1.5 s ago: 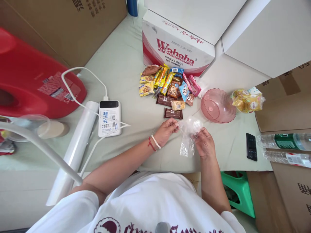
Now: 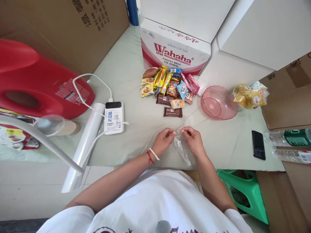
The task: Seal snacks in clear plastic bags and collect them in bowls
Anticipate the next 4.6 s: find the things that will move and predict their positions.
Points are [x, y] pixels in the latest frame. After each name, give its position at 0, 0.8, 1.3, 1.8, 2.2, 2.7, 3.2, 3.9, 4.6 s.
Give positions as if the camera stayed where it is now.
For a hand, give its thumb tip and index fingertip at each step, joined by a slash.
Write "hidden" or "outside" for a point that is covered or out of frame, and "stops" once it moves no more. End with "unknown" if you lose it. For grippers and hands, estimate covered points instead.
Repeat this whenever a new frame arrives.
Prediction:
clear plastic bag: [182, 145] [182, 146] [182, 148] [181, 146] [176, 150] [181, 139] [187, 145] [180, 145] [177, 141]
brown chocolate bar: [173, 112] [173, 112] [173, 112] [173, 112] [173, 112] [173, 112] [173, 112] [168, 111] [168, 103]
left hand: [178, 133]/[177, 135] [183, 129]/[177, 128] [179, 126]/[175, 128] [172, 122]/[169, 123] [182, 130]/[179, 133] [167, 121]/[163, 126] [173, 142]/[177, 133] [165, 159]/[166, 140] [164, 155]/[160, 133]
right hand: [180, 130]/[181, 133] [181, 138]/[180, 142] [192, 130]/[192, 132] [190, 125]/[190, 126] [183, 133]/[179, 131] [194, 128]/[192, 129] [201, 125]/[202, 127] [171, 116]/[170, 110] [173, 105]/[172, 97]

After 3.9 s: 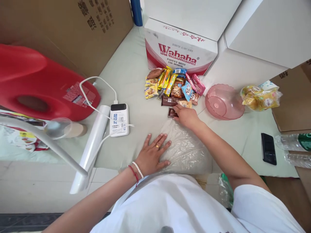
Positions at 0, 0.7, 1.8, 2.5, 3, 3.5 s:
clear plastic bag: [185, 148] [182, 144] [179, 139] [180, 137] [174, 135] [179, 140]
brown chocolate bar: [173, 113] [172, 104] [180, 142] [183, 141] [180, 140] [176, 139]
brown chocolate bar: [170, 102] [170, 102] [179, 140] [183, 139] [180, 138] [176, 138]
left hand: [169, 162]/[171, 143] [168, 158]/[164, 135] [152, 145]/[152, 148] [175, 140]/[181, 135] [173, 135]/[168, 126] [168, 135]/[164, 126]
right hand: [175, 117]/[174, 111] [177, 106]/[176, 98] [201, 155]/[198, 157] [179, 118]/[178, 116] [181, 142]/[176, 142] [180, 149]/[171, 141]

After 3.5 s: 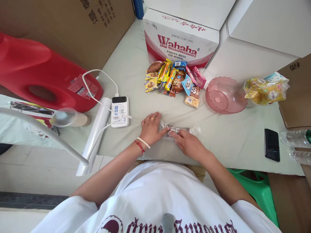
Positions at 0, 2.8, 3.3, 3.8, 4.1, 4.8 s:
clear plastic bag: [178, 132] [218, 98] stops
brown chocolate bar: [175, 131] [218, 98] stops
stack of folded plastic bags: hidden hidden [209, 59] [171, 74] stops
loose bunch of folded plastic bags: hidden hidden [207, 71] [157, 96] [154, 100] [145, 95]
left hand: [167, 127]/[163, 119] [148, 149]/[154, 145] [149, 151]/[155, 146] [149, 146]/[156, 145] [168, 119]/[170, 114] [178, 123]/[175, 125]

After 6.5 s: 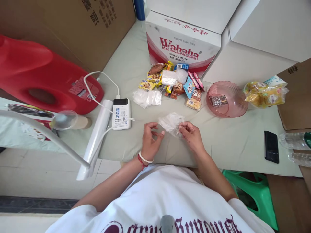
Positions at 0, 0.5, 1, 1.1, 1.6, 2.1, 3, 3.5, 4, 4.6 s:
clear plastic bag: [173, 124] [179, 129] [168, 136] [168, 137] [165, 139] [172, 140] [179, 135] [178, 133] [176, 128] [170, 135]
left hand: [164, 131]/[160, 125] [168, 121]/[166, 127] [150, 130]/[149, 134] [153, 133]/[153, 139] [152, 149]/[152, 152] [150, 133]/[154, 134] [160, 116]/[158, 123] [164, 125]/[159, 115] [156, 113]/[151, 111] [163, 133]/[166, 124]
right hand: [178, 126]/[179, 127] [192, 130]/[191, 129] [185, 140]/[188, 141] [182, 142]/[183, 135] [173, 135]/[176, 135] [185, 126]/[186, 129] [202, 122]/[202, 126] [190, 127]/[190, 125] [196, 129]/[192, 125] [190, 113]/[194, 103]

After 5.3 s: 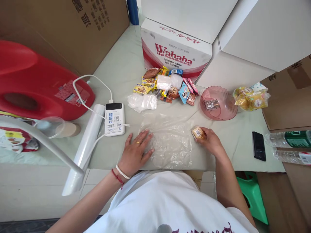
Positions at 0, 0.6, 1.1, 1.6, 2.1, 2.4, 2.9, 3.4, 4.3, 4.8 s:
small orange snack packet: [197, 133] [171, 138] [173, 138] stops
pink plastic bowl: [219, 104] [219, 104] [221, 104] [233, 110] [245, 110] [246, 104] [237, 107] [225, 104] stops
large yellow snack bag: [252, 98] [252, 98] [252, 98] [252, 98] [252, 98] [252, 98] [252, 98] [265, 100] [262, 98] [263, 97]
left hand: [152, 148]/[154, 134] [150, 148]/[152, 135] [148, 151]/[151, 141] [147, 151]/[150, 142] [147, 151]/[150, 142] [147, 152]/[150, 142] [147, 152]/[149, 139] [145, 150]/[147, 141] stops
right hand: [196, 139]/[199, 128] [175, 146]/[169, 133] [216, 119]/[216, 120] [230, 127]/[231, 127] [243, 126]/[245, 126] [245, 121]/[246, 120] [234, 123]/[234, 124] [247, 115]/[251, 111] [242, 110]/[247, 109] unknown

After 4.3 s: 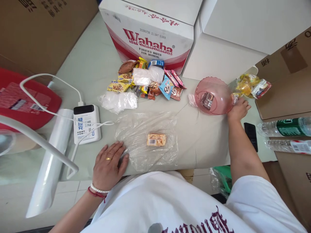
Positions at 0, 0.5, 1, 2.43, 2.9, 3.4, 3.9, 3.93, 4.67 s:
clear plastic bag: [148, 140] [148, 140] [148, 140] [148, 140] [148, 143] [152, 139] [154, 123] [154, 121] [156, 119]
small orange snack packet: [156, 140] [156, 140] [156, 140] [156, 140] [156, 140] [156, 140] [158, 126] [158, 124] [158, 122]
large yellow snack bag: [252, 87] [254, 85] [256, 83] [255, 75] stops
left hand: [126, 156]/[127, 147] [126, 156]/[128, 146] [126, 156]/[128, 146] [127, 155]/[123, 143] [129, 173]/[131, 161] [133, 149]/[137, 146] [125, 137]/[123, 127] [125, 139]/[123, 128] [150, 115]/[146, 105]

